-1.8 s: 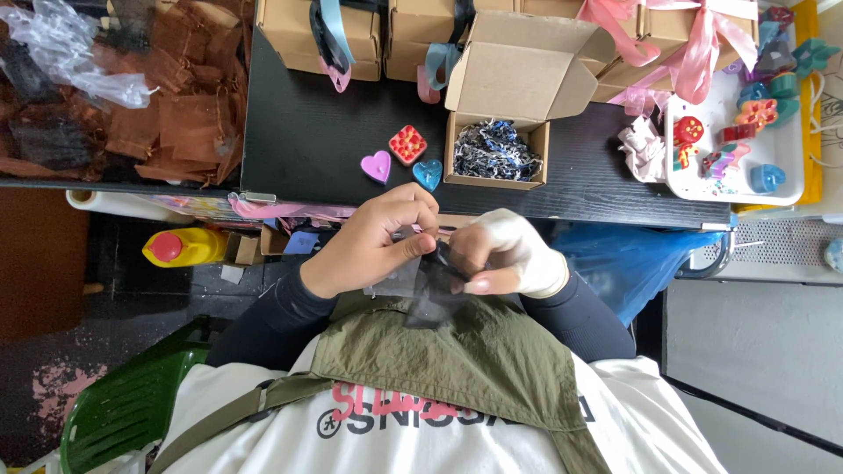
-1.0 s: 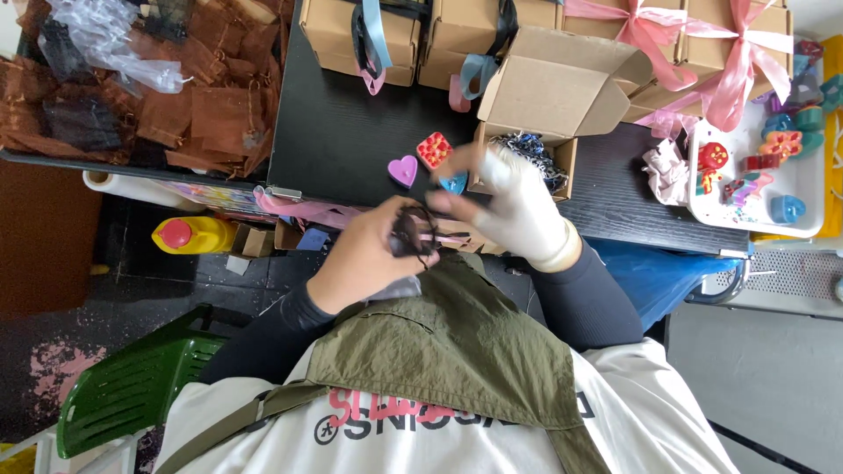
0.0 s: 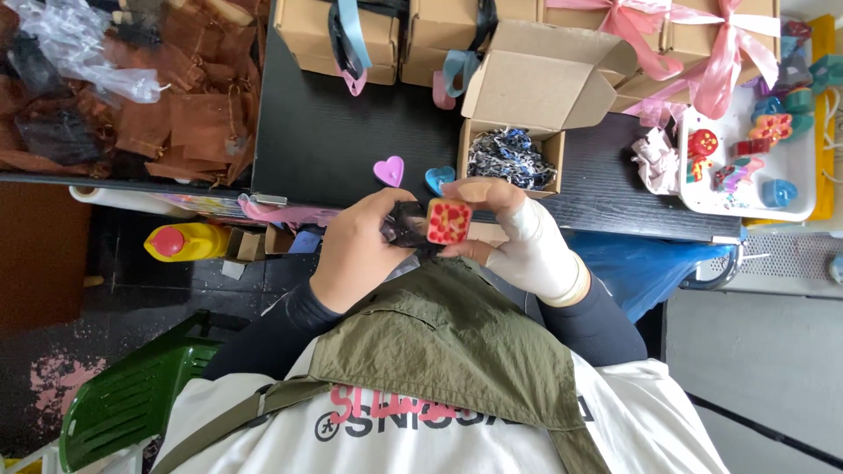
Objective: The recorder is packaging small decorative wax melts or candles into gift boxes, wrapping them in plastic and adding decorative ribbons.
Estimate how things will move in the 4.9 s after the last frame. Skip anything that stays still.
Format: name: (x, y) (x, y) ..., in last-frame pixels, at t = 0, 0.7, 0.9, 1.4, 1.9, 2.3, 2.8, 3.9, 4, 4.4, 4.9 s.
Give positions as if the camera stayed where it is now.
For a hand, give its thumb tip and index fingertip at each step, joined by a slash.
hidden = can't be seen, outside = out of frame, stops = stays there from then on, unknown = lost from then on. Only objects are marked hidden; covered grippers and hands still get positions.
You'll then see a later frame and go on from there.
red square candle: (448, 221) (467, 243) (452, 236) (475, 275) (469, 255) (463, 250) (487, 246) (514, 178) (517, 177) (525, 178) (526, 177)
black organza drawstring pouch: (407, 225) (449, 243) (454, 238) (494, 267) (492, 252) (487, 253) (509, 248) (514, 174) (516, 173) (525, 174) (524, 173)
pale lavender organza pouch: (403, 267) (431, 290) (438, 287) (436, 294) (441, 279) (417, 269) (453, 263) (459, 239) stops
left hand: (418, 241)/(408, 201) (456, 275)/(464, 230) (471, 270)/(463, 224) (474, 254)/(481, 246) (460, 216)/(493, 205) (425, 195)/(470, 194) (472, 210)/(496, 172) (464, 200)/(475, 185) (464, 200)/(475, 184) (463, 201)/(476, 185) (470, 198)/(477, 171)
right hand: (447, 250)/(478, 188) (464, 280)/(486, 215) (462, 272)/(465, 244) (496, 262)/(517, 259) (497, 251)/(517, 227) (556, 286)/(559, 301) (495, 244)/(509, 192) (517, 159)/(499, 141) (506, 156)/(503, 145) (510, 177)/(510, 147) (519, 188)/(503, 153)

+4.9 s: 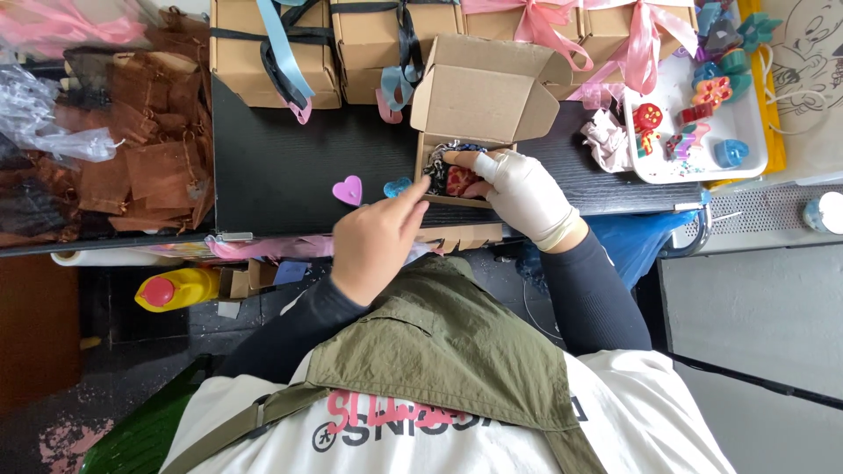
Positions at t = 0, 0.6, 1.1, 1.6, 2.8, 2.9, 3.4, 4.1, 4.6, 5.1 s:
purple heart candle: (348, 191) (345, 185) (439, 260) (444, 269) (465, 269) (450, 267) (468, 279) (484, 266) (482, 300) (464, 272)
pale lavender organza pouch: (419, 250) (348, 241) (405, 296) (408, 262) (432, 220) (428, 224) (429, 296) (445, 283) (443, 273) (434, 262)
left hand: (424, 206)/(426, 178) (371, 204)/(347, 164) (443, 296)/(456, 240) (443, 250)/(419, 166) (427, 232)/(404, 228) (426, 238)/(409, 233) (430, 273)/(435, 246) (431, 267)/(435, 206) (452, 307)/(458, 269) (451, 287)/(450, 252)
right hand: (474, 188)/(451, 157) (498, 201)/(503, 194) (456, 270)/(424, 199) (459, 289)/(441, 217) (461, 294)/(475, 254) (446, 291)/(455, 255) (483, 303)/(479, 246) (495, 290)/(498, 235) (475, 315)/(494, 294) (463, 299)/(468, 259)

